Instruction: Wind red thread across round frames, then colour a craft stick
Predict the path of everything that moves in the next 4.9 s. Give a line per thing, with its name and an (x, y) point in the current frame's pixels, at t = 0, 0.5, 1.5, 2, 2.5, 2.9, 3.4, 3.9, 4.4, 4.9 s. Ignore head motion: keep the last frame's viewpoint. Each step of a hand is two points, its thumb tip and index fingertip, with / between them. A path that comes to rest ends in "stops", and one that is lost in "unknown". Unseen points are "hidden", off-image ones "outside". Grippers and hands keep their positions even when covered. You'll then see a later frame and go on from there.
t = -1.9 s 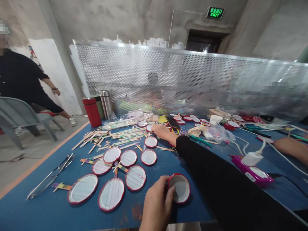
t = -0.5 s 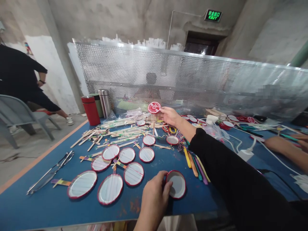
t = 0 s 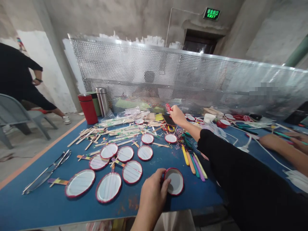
round red-rimmed white frame: (173, 182) (173, 182) (176, 186) (175, 186) (175, 186) (174, 183) (173, 182) (172, 186) (172, 182) (171, 133)
round red-rimmed white frame: (168, 108) (170, 135) hidden hidden hidden (171, 137) stops
round red-rimmed white frame: (139, 121) (139, 121) (139, 120) (143, 115) (144, 114) (145, 114) (163, 125) (165, 144) (167, 155) (167, 155)
left hand: (166, 180)/(168, 173) (166, 180)/(168, 173) (167, 186)/(170, 177) (166, 184)/(170, 177) (166, 183)/(169, 176) (166, 181)/(169, 174) (165, 178)/(168, 173) (164, 174)/(168, 171) (162, 173)/(165, 172) (165, 175)/(165, 172)
right hand: (170, 109)/(170, 110) (175, 137)/(173, 138) (138, 124)/(138, 122) (143, 114)/(142, 114) unknown

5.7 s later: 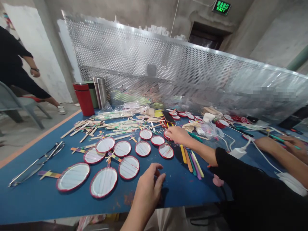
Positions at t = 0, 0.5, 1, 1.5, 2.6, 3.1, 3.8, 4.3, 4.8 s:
round red-rimmed white frame: (166, 151) (167, 154) (163, 166) (167, 167) (163, 165) (163, 167) (166, 172) stops
left hand: (162, 174)/(163, 170) (161, 174)/(161, 171) (159, 168)/(155, 161) (160, 163)/(159, 160) (156, 162)/(156, 158) (158, 162)/(153, 156) (160, 164)/(158, 161) stops
right hand: (163, 136)/(167, 139) (170, 152)/(169, 148) (163, 164)/(164, 157) (171, 170)/(167, 169) (168, 177)/(170, 169) (189, 128)/(189, 128) (186, 143)/(187, 141) (194, 143)/(195, 140) (195, 139)/(196, 137)

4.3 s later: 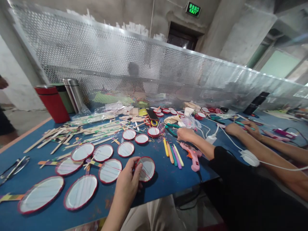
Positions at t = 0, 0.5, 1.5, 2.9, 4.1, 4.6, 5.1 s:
round red-rimmed white frame: (145, 169) (144, 168) (149, 183) (148, 184) (145, 178) (146, 179) (148, 174)
left hand: (142, 163)/(141, 160) (143, 163)/(141, 159) (147, 170)/(147, 164) (147, 169)/(148, 169) (141, 167)/(142, 166) (141, 167)/(142, 167) (138, 164)/(139, 162)
right hand: (176, 136)/(177, 133) (177, 132)/(178, 130) (151, 159)/(152, 162) (156, 159)/(155, 161) (157, 184)/(152, 187) (156, 180)/(156, 182) (157, 168)/(155, 173)

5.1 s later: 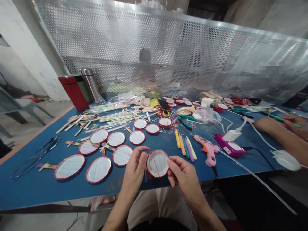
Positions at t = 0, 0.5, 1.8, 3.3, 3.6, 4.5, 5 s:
left hand: (147, 152)/(149, 151) (152, 154)/(149, 152) (154, 164)/(156, 157) (150, 163)/(151, 159) (148, 164)/(151, 160) (154, 161)/(156, 160) (154, 164)/(153, 165)
right hand: (167, 158)/(165, 163) (165, 161)/(165, 168) (166, 162)/(163, 165) (167, 166)/(163, 164) (169, 169)/(165, 165) (173, 169)/(168, 163) (174, 168)/(167, 163)

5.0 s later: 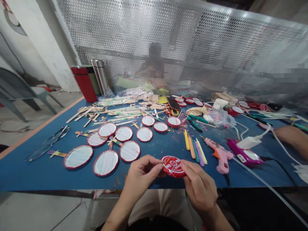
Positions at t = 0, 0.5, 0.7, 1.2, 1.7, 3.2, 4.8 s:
round red-rimmed white frame: (173, 167) (173, 167) (174, 160) (165, 161) (166, 170) (165, 172) (174, 117)
thin red thread: hidden hidden hidden (162, 161) (163, 172) (165, 172) hidden
left hand: (165, 165)/(162, 166) (163, 163)/(161, 167) (156, 158)/(157, 153) (156, 157)/(157, 158) (158, 158)/(160, 162) (158, 158)/(159, 164) (176, 190)/(169, 175)
right hand: (185, 171)/(178, 165) (185, 173)/(178, 166) (182, 161)/(179, 161) (172, 160)/(168, 162) (177, 158)/(170, 158) (177, 158)/(170, 159) (192, 103)/(192, 103)

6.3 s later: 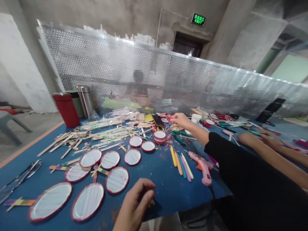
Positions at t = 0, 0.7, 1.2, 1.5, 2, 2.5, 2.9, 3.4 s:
round red-rimmed white frame: (170, 119) (157, 191) (159, 196) (159, 202) (156, 205) (160, 215) (160, 206) (159, 198)
thin red thread: hidden hidden hidden (166, 150) (162, 166) (155, 190) (160, 183) (153, 217)
left hand: (152, 190)/(154, 190) (153, 183)/(149, 181) (152, 186)/(152, 184) (152, 188)/(152, 188) (153, 191)/(152, 187) (156, 198)/(155, 198) (156, 192)/(153, 194) (152, 187)/(151, 189)

